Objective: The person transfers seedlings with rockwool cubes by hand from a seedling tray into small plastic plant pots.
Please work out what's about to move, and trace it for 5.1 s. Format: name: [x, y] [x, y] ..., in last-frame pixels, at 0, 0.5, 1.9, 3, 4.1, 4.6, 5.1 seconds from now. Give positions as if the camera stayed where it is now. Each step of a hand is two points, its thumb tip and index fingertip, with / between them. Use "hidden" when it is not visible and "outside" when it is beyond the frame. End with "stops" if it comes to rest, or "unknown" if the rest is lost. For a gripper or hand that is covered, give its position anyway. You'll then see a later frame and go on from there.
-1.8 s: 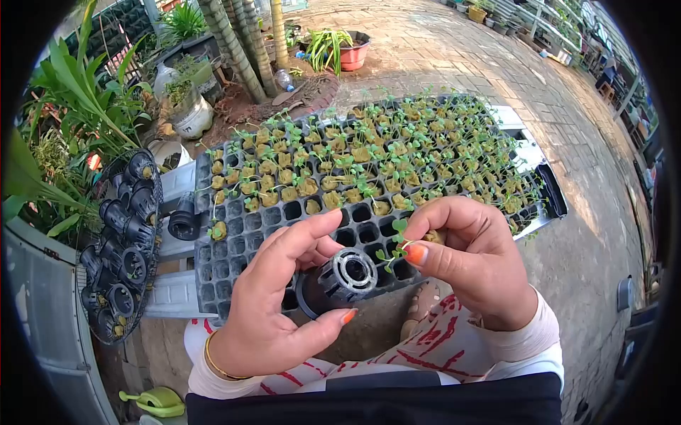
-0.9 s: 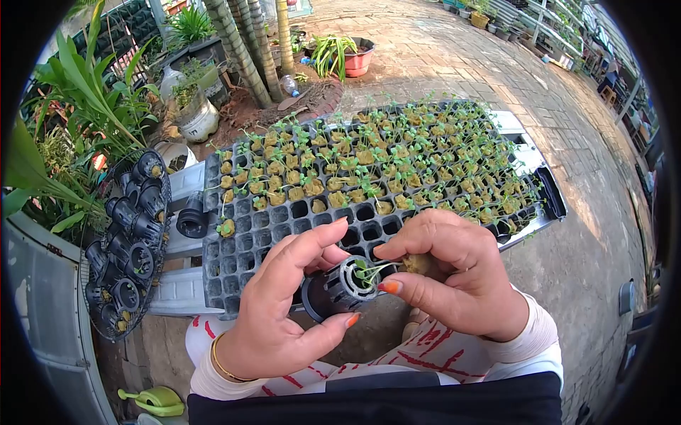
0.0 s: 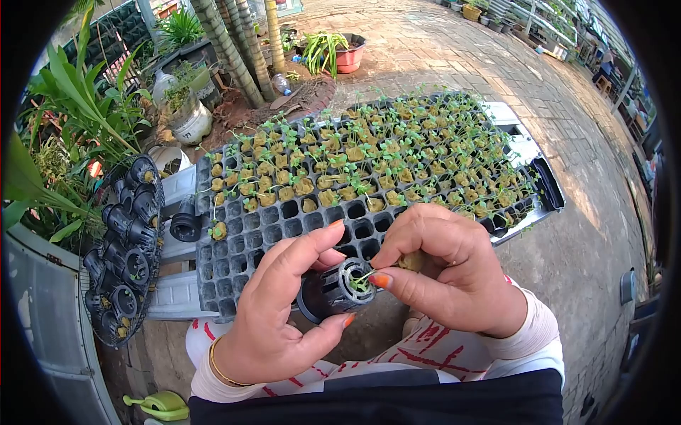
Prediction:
black plastic net pot: [336, 289] [337, 290] [332, 272] [318, 301] [314, 285] [309, 278] [318, 282]
seedling in rockwool cube: [409, 261] [415, 267] [391, 253] [360, 288] [356, 264] [355, 264] [364, 273]
left hand: [343, 318]/[332, 228] [343, 319]/[339, 240] [322, 301]/[335, 219] [314, 321]/[317, 249] [329, 317]/[322, 242] [323, 308]/[308, 248] [327, 308]/[322, 253]
right hand: [382, 278]/[388, 267] [388, 279]/[388, 271] [376, 271]/[368, 247] [359, 318]/[355, 281] [370, 277]/[359, 248] [367, 278]/[358, 255] [380, 284]/[366, 263]

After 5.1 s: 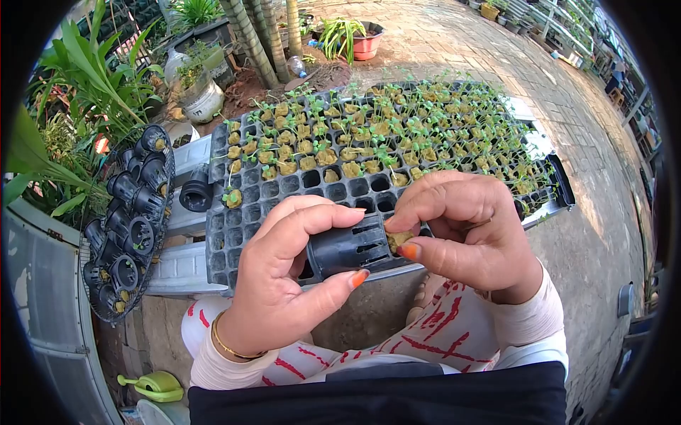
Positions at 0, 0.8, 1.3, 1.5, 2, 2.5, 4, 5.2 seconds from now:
black plastic net pot: [348, 248] [338, 243] [339, 250] [346, 253] [333, 231] [336, 239] [342, 238] [386, 189]
seedling in rockwool cube: [398, 239] [385, 233] [383, 239] [387, 239] [380, 219] [384, 233] [386, 230] [368, 232]
thin wooden stick: hidden hidden hidden hidden [476, 204] [469, 227] [477, 215] [440, 170]
left hand: [355, 277]/[357, 214] [347, 273]/[345, 210] [346, 278]/[344, 215] [350, 283]/[350, 222] [346, 261]/[339, 198] [345, 266]/[337, 208] [346, 257]/[337, 211] [373, 257]/[360, 225]
right hand: [414, 252]/[400, 228] [402, 243]/[386, 221] [394, 246]/[368, 176] [391, 250]/[375, 168] [404, 246]/[395, 136] [401, 244]/[382, 135] [412, 251]/[397, 141] [398, 221]/[381, 164]

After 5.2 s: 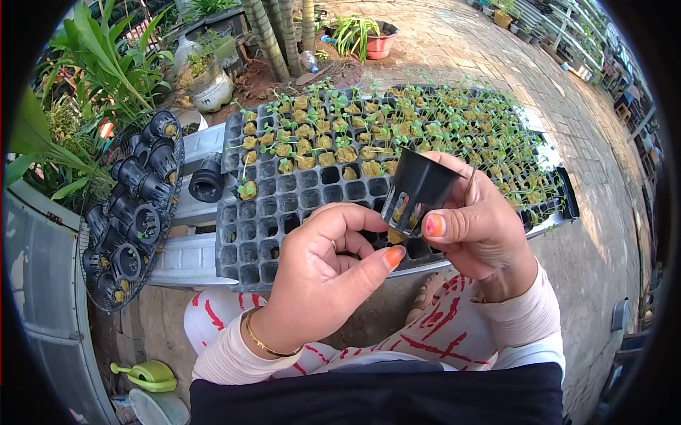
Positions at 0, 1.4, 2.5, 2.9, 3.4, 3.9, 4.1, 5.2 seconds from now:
black plastic net pot: [418, 191] [410, 190] [409, 258] [410, 242] [410, 188] [404, 187] [408, 184] [379, 170]
seedling in rockwool cube: [395, 233] [385, 228] [396, 251] [396, 232] [398, 239] [386, 237] [389, 237] [336, 224]
thin wooden stick: [471, 177] [467, 181] [471, 286] [474, 268] [478, 182] [466, 183] [467, 182] [433, 170]
left hand: [397, 258]/[384, 225] [386, 237]/[373, 224] [363, 239]/[380, 205] [371, 247]/[377, 212] [366, 242]/[375, 225] [376, 250]/[379, 238] [365, 248]/[374, 241] [314, 225]/[323, 195]
right hand: [432, 224]/[411, 166] [404, 221]/[403, 160] [395, 261]/[431, 199] [384, 268]/[432, 173] [433, 221]/[400, 156] [420, 221]/[401, 161] [422, 214]/[403, 152] [351, 218]/[361, 135]

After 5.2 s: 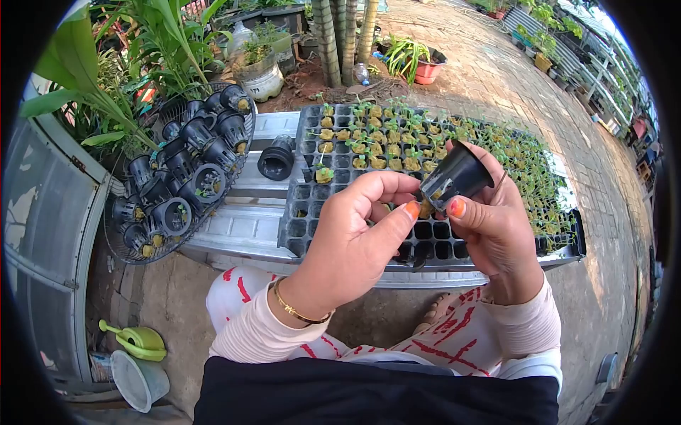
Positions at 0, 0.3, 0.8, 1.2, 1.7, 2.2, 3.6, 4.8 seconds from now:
black plastic net pot: [455, 177] [376, 112] [221, 86] [217, 101] [236, 97] stops
seedling in rockwool cube: [427, 208] [338, 164] hidden hidden hidden hidden hidden hidden
black plastic net pot: [276, 163] [276, 163] [276, 163] [276, 163] [276, 163] [258, 151] [357, 184] [364, 196]
thin wooden stick: [501, 181] [417, 104] hidden hidden hidden hidden hidden [522, 196]
left hand: [412, 206]/[414, 187] [314, 160]/[330, 144] [104, 166]/[141, 139] [106, 168]/[141, 137] [121, 162]/[155, 133] [139, 150]/[173, 124] [363, 216]/[346, 133] [358, 227]/[369, 162]
right hand: [453, 200]/[450, 149] [341, 140]/[353, 102] [202, 105]/[216, 93] [206, 113]/[230, 98] [269, 150]/[270, 139] [271, 161]/[268, 157] [562, 139]/[525, 149] [539, 189]/[531, 197]

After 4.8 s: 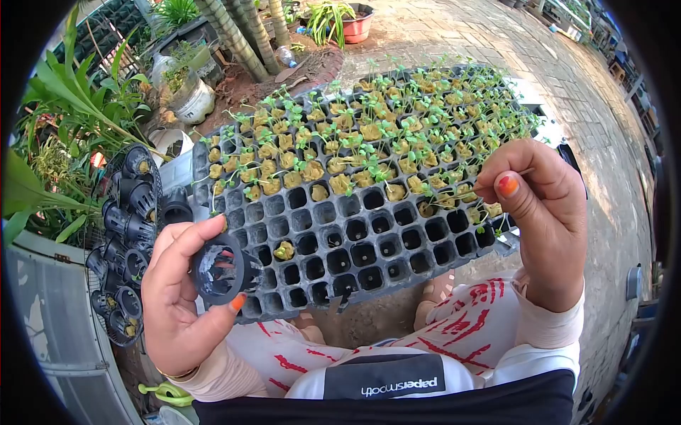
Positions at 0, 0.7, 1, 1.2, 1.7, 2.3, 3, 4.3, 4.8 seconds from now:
black plastic net pot: [225, 271] [237, 281] stops
long-stemmed seedling in rockwool cube: [426, 208] [426, 208] [426, 208] [426, 208] [426, 208] [426, 208] [426, 208] [433, 214] [398, 263]
thin wooden stick: [468, 192] [465, 170] [465, 181] [455, 182] [436, 196] [435, 196] [433, 192] [461, 186] [516, 163]
left hand: [238, 302]/[220, 224] [255, 315]/[239, 249] [260, 314]/[239, 245] [262, 317]/[238, 242] [268, 322]/[234, 236] [284, 368]/[196, 270] [348, 326]/[305, 298] [409, 224]/[422, 209] [386, 274]/[388, 247]
right hand: [497, 178]/[488, 185] [498, 143]/[487, 157] [486, 156]/[486, 168] [475, 162]/[478, 174] [453, 182]/[459, 181] [457, 186]/[463, 182] [449, 178]/[454, 175] [475, 161]/[477, 163] [543, 141]/[536, 142]

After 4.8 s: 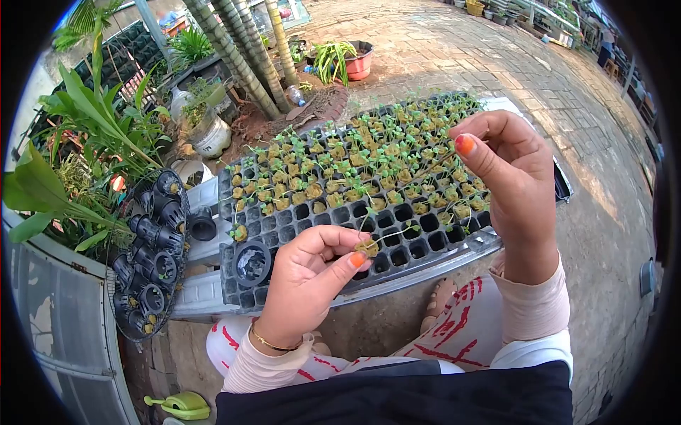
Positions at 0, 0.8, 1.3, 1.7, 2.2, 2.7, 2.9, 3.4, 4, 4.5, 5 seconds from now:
long-stemmed seedling in rockwool cube: [367, 248] [345, 263] [342, 253] [348, 257] [344, 268] [344, 274] [347, 274] [354, 278] stops
thin wooden stick: [438, 163] [388, 250] [383, 259] [360, 241] [362, 245] [360, 209] [371, 237] [373, 300] [346, 275] stops
left hand: [357, 254]/[359, 236] [321, 265]/[341, 249] [318, 259]/[338, 241] [335, 268]/[345, 246] [336, 281]/[343, 258] [336, 281]/[344, 260] [339, 282]/[346, 262] [345, 283]/[351, 265] stops
right hand: [455, 142]/[457, 145] [381, 267]/[384, 245] [372, 269]/[370, 250] [355, 266]/[354, 249] [358, 265]/[357, 244] [397, 198]/[386, 196] [408, 227]/[396, 215] [413, 342]/[430, 321] [377, 295]/[353, 285] [379, 303]/[359, 287] [373, 290]/[367, 296]

